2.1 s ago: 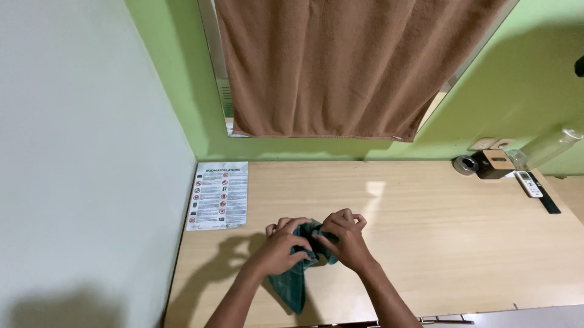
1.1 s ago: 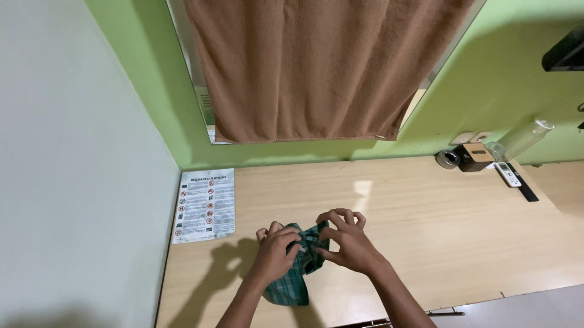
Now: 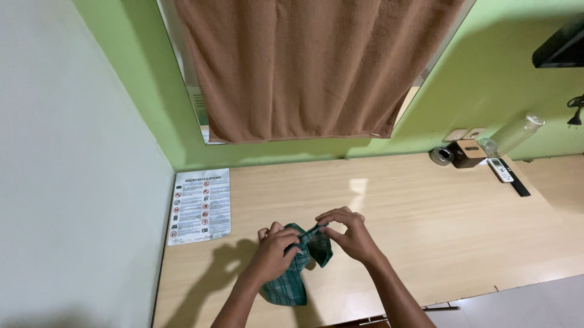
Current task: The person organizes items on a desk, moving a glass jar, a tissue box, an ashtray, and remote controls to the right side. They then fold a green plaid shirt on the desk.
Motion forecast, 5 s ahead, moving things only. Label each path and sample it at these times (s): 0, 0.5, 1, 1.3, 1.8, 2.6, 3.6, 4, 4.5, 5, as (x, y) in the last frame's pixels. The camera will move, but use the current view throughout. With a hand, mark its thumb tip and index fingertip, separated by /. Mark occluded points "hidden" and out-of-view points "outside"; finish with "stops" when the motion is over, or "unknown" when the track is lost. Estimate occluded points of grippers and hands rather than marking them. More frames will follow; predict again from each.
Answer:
green plaid cloth: (294, 262) (295, 261) (293, 262) (293, 262) (296, 232) (297, 248) (296, 244) (294, 244) (301, 253) (320, 254)
left hand: (298, 252)/(298, 248) (296, 250)/(298, 244) (296, 250)/(298, 245) (295, 245)/(296, 242) (248, 215)/(245, 214) (299, 239)/(296, 233) (303, 244)/(301, 238) (303, 245)/(302, 239) (301, 265)/(307, 243) (285, 253)/(286, 233)
right hand: (322, 232)/(319, 225) (320, 232)/(318, 219) (320, 233)/(324, 229) (324, 230)/(322, 226) (352, 216)/(353, 216) (306, 235)/(305, 234) (309, 241)/(310, 236) (310, 242)/(310, 236) (311, 245)/(312, 236) (340, 235)/(337, 227)

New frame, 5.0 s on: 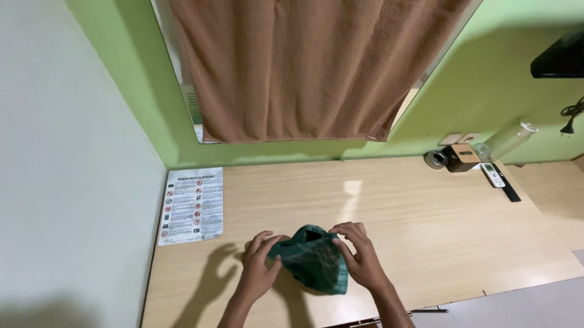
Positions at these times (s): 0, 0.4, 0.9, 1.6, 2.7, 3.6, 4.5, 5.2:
green plaid cloth: (313, 258) (327, 250) (333, 252) (327, 236) (308, 208) (297, 235) (299, 233) (313, 225)
left hand: (278, 255)/(279, 235) (292, 284)/(303, 268) (308, 308)/(315, 291) (283, 222)/(280, 217) (263, 184)/(262, 180) (258, 255)/(256, 254) (257, 218)/(258, 215) (260, 251)/(259, 251)
right hand: (334, 239)/(331, 231) (359, 241)/(355, 233) (368, 238)/(365, 231) (382, 215)/(380, 208) (358, 189)/(359, 185) (323, 268)/(319, 250) (265, 277)/(269, 260) (336, 281)/(327, 263)

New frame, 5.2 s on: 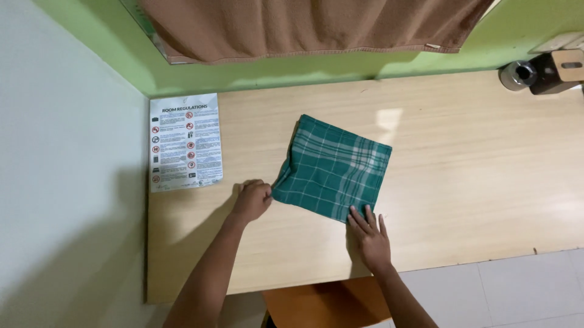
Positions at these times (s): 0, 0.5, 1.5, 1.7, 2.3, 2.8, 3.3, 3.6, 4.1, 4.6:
left hand: (269, 199)/(268, 199) (294, 204)/(287, 212) (292, 202)/(287, 197) (287, 185)/(280, 179) (296, 149)/(292, 152) (315, 175)/(316, 170) (300, 151)/(298, 147) (292, 134)/(289, 134) (278, 163)/(277, 163) (282, 186)/(279, 185)
right hand: (356, 235)/(348, 215) (344, 230)/(353, 210) (341, 229)/(351, 211) (347, 221)/(353, 206) (354, 162)/(359, 142) (359, 161)/(346, 134) (378, 151)/(376, 143) (379, 141)/(378, 138) (333, 153)/(328, 137) (293, 139)/(287, 136)

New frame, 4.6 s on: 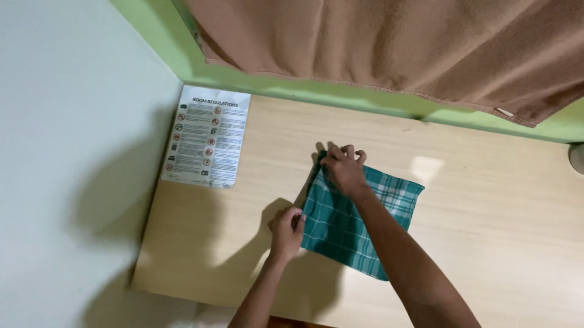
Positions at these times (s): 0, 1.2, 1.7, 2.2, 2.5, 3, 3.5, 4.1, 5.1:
green plaid cloth: (358, 214) (358, 223) (363, 227) (364, 226) (362, 227) (365, 254) (365, 255) (361, 249) (361, 238)
left hand: (303, 217)/(300, 215) (300, 258)/(296, 230) (294, 256)/(300, 234) (320, 272)/(321, 241) (310, 258)/(315, 240) (323, 284)/(322, 265) (341, 247)/(348, 224) (333, 220)/(335, 196) (322, 275)/(320, 246)
right hand: (329, 169)/(323, 165) (338, 249)/(354, 227) (363, 266)/(377, 244) (374, 287)/(395, 266) (384, 291)/(390, 268) (385, 294)/(397, 278) (363, 240)/(374, 218) (373, 232)/(386, 212) (343, 290)/(351, 262)

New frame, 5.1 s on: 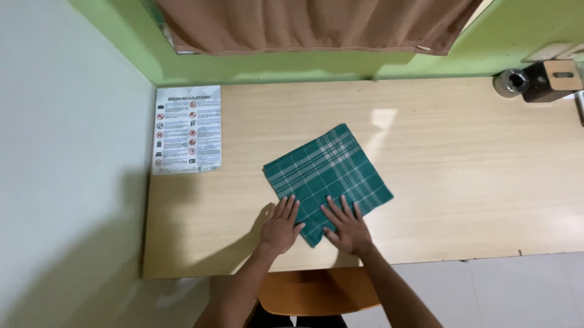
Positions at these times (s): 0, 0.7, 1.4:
green plaid cloth: (328, 183) (324, 188) (326, 197)
left hand: (303, 224)/(296, 201) (270, 217)/(279, 205) (283, 225)/(281, 225)
right hand: (323, 231)/(325, 206) (342, 255)/(348, 227) (362, 251)/(361, 239)

